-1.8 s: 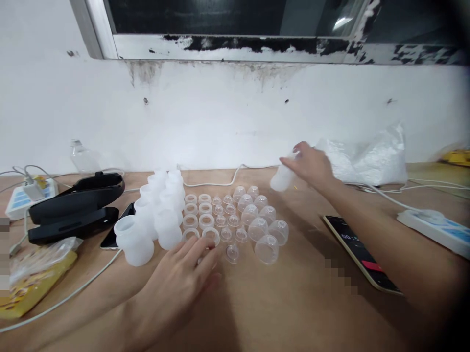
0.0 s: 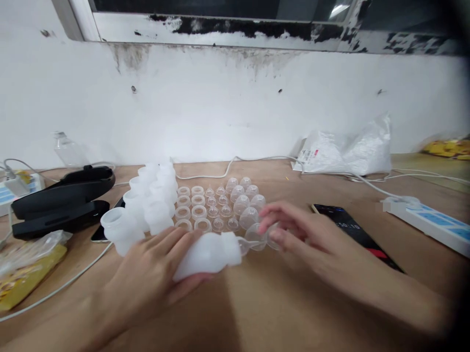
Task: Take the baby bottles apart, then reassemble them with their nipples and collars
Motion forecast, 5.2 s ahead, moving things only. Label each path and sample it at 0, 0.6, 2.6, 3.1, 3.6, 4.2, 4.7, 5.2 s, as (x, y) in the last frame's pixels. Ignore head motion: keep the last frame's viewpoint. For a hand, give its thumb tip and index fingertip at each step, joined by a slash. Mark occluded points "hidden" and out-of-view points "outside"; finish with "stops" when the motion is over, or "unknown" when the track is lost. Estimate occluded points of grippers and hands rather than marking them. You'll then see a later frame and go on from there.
frosted white baby bottle body: (200, 256) (211, 217) (149, 237) (150, 232) (151, 230) stops
translucent screw collar: (231, 248) (240, 213) (227, 277) (227, 275) (227, 275) (222, 282) (217, 281) (183, 252)
clear silicone nipple: (248, 244) (255, 211) (236, 277) (236, 277) (235, 277) (227, 283) (222, 280) (246, 226)
left hand: (205, 269)/(204, 234) (225, 228)/(222, 215) (154, 273)/(165, 252) (155, 264)/(166, 243) unknown
right hand: (263, 231)/(259, 223) (235, 225)/(231, 211) (233, 296)/(218, 266) (233, 295)/(218, 265) (233, 292)/(218, 264) (215, 280)/(221, 273) (219, 274)/(223, 272) (240, 232)/(245, 227)

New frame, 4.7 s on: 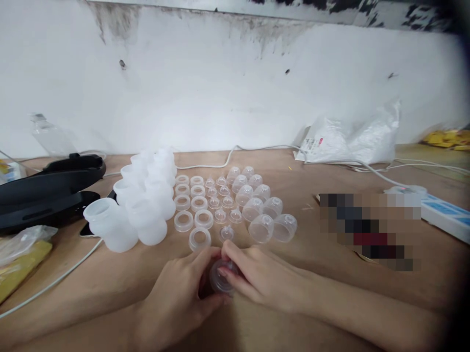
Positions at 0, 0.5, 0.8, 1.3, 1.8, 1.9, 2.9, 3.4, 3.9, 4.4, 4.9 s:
translucent screw collar: (221, 277) (184, 246) (185, 237) (172, 241) (172, 241) (172, 241) (176, 239) (182, 236) (180, 233) (181, 230) (181, 229)
clear silicone nipple: (225, 274) (250, 218) (246, 226) (240, 229) (240, 230) (240, 230) hidden hidden hidden hidden (242, 230)
left hand: (220, 290)/(225, 265) (173, 251)/(188, 240) (176, 245)/(196, 231) (224, 260)/(234, 238) (226, 254)/(233, 235) (226, 254)/(233, 235) (175, 268)/(186, 246) (184, 267)/(194, 243) (187, 265)/(192, 238) (188, 267)/(197, 233) (201, 281)/(217, 257)
right hand: (224, 269)/(227, 267) (248, 224)/(252, 218) (247, 229)/(247, 224) (241, 233)/(243, 229) (240, 232)/(243, 229) (240, 233)/(243, 230) (204, 261)/(194, 253) (207, 251)/(201, 251) (204, 246)/(202, 246) (226, 238)/(212, 227) (256, 235)/(242, 203)

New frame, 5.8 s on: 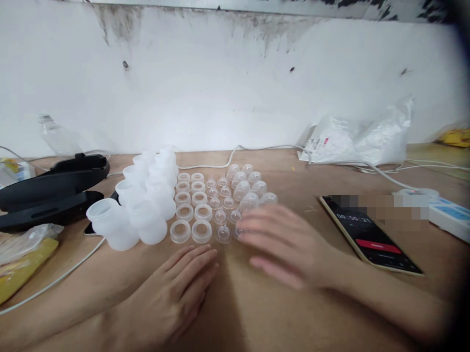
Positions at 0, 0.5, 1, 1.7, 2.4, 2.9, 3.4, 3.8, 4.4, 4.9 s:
translucent screw collar: (201, 231) (201, 231) (201, 231) (201, 231) (207, 255) (206, 244) (209, 255) (212, 245) (209, 245) (214, 254)
clear silicone nipple: (223, 234) (223, 234) (223, 234) (223, 234) (227, 242) (230, 228) (227, 229) (227, 231) (212, 245) (215, 254)
left hand: (200, 288)/(221, 267) (203, 329)/(224, 257) (199, 328)/(222, 261) (198, 323)/(221, 262) (207, 264)/(217, 239) (205, 253)/(203, 238) (212, 273)/(212, 243) (220, 260)/(215, 230) (219, 261)/(211, 236) (220, 272)/(219, 246)
right hand: (252, 260)/(236, 238) (250, 311)/(222, 256) (253, 319)/(221, 272) (251, 309)/(222, 270) (229, 247)/(218, 235) (232, 238)/(228, 217) (227, 239)/(223, 219) (232, 241)/(220, 224) (227, 262)/(206, 249) (222, 251)/(215, 243)

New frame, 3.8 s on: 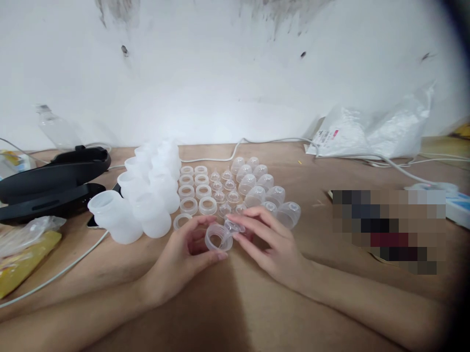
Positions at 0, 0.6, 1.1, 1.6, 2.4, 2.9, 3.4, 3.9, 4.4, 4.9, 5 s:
translucent screw collar: (218, 239) (216, 239) (221, 249) (222, 239) (229, 249) (228, 250) (227, 247) (225, 244) (229, 245) (223, 240) (223, 241)
clear silicone nipple: (234, 225) (219, 239) (222, 249) (222, 243) (229, 250) (228, 251) (228, 255) (226, 250) (229, 246) (223, 243) (223, 243)
left hand: (228, 254)/(221, 223) (226, 256)/(218, 229) (228, 266)/(227, 240) (224, 239)/(218, 236) (232, 243)/(225, 246) (230, 240)/(224, 246) (232, 254)/(220, 242) (232, 247)/(220, 236) (228, 241)/(225, 238) (225, 238)/(219, 233) (226, 239)/(219, 236)
right hand: (239, 235)/(227, 217) (235, 256)/(212, 243) (229, 246)/(221, 237) (228, 248)/(220, 230) (230, 241)/(223, 243) (228, 245)/(222, 244) (229, 254)/(222, 239) (226, 251)/(219, 238) (232, 240)/(223, 237) (227, 241)/(217, 231) (226, 240)/(217, 234)

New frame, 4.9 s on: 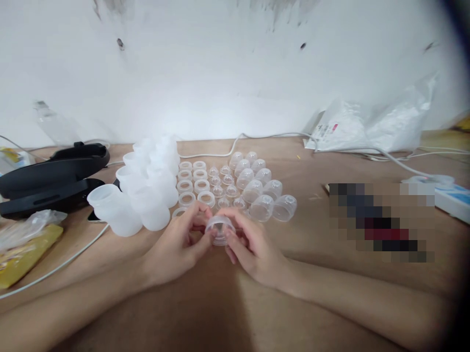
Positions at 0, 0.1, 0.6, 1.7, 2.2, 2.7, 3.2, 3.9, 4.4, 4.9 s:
frosted white baby bottle body: (151, 208) (151, 208) (151, 208) (151, 208) (151, 208) (151, 208) (205, 227) (201, 224) (201, 224) (201, 243)
translucent screw collar: (220, 231) (220, 232) (225, 230) (224, 228) (226, 232) (235, 239) (244, 223) (245, 212) (247, 214) (241, 228)
clear silicone nipple: (220, 234) (220, 234) (225, 232) (225, 229) (227, 222) (237, 223) (250, 214) (247, 210) (249, 212) (256, 223)
left hand: (222, 229)/(216, 225) (222, 230)/(216, 228) (224, 243)/(225, 228) (228, 241)/(225, 226) (222, 241)/(227, 224) (154, 207)/(139, 167) (206, 240)/(204, 199) (204, 238)/(194, 208) (204, 240)/(207, 203) (209, 244)/(222, 225)
right hand: (223, 232)/(214, 223) (223, 231)/(214, 226) (216, 229)/(215, 222) (217, 231)/(209, 213) (232, 218)/(217, 199) (245, 239)/(222, 207) (255, 223)/(235, 206) (258, 214)/(242, 201) (254, 224)/(243, 199) (246, 243)/(239, 215)

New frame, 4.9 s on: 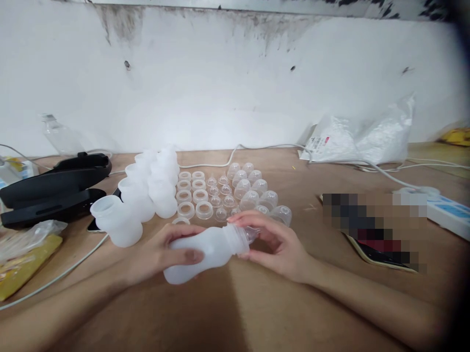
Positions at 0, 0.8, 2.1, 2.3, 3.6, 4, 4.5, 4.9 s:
frosted white baby bottle body: (198, 253) (203, 250) (207, 249) (208, 244) (188, 219) (183, 226) (190, 232) (190, 234)
clear dome bottle cap: (281, 216) (281, 216) (281, 216) (281, 216) (280, 218) (277, 166) (242, 194) (231, 202)
translucent screw collar: (237, 239) (235, 243) (236, 243) (238, 243) (213, 204) (208, 203) (216, 209) (217, 210)
clear silicone nipple: (251, 235) (250, 239) (254, 239) (249, 232) (225, 196) (219, 192) (225, 201) (228, 203)
left hand: (206, 255)/(219, 236) (199, 262)/(219, 229) (202, 260)/(218, 229) (202, 254)/(220, 233) (197, 228)/(196, 204) (189, 224)/(188, 212) (194, 226)/(195, 211) (197, 227)/(198, 212)
right hand: (242, 253)/(234, 227) (238, 247)/(237, 240) (229, 249)/(235, 245) (233, 234)/(236, 250) (281, 223)/(278, 210) (292, 170)/(287, 156) (251, 196)/(245, 181) (235, 206)/(225, 185)

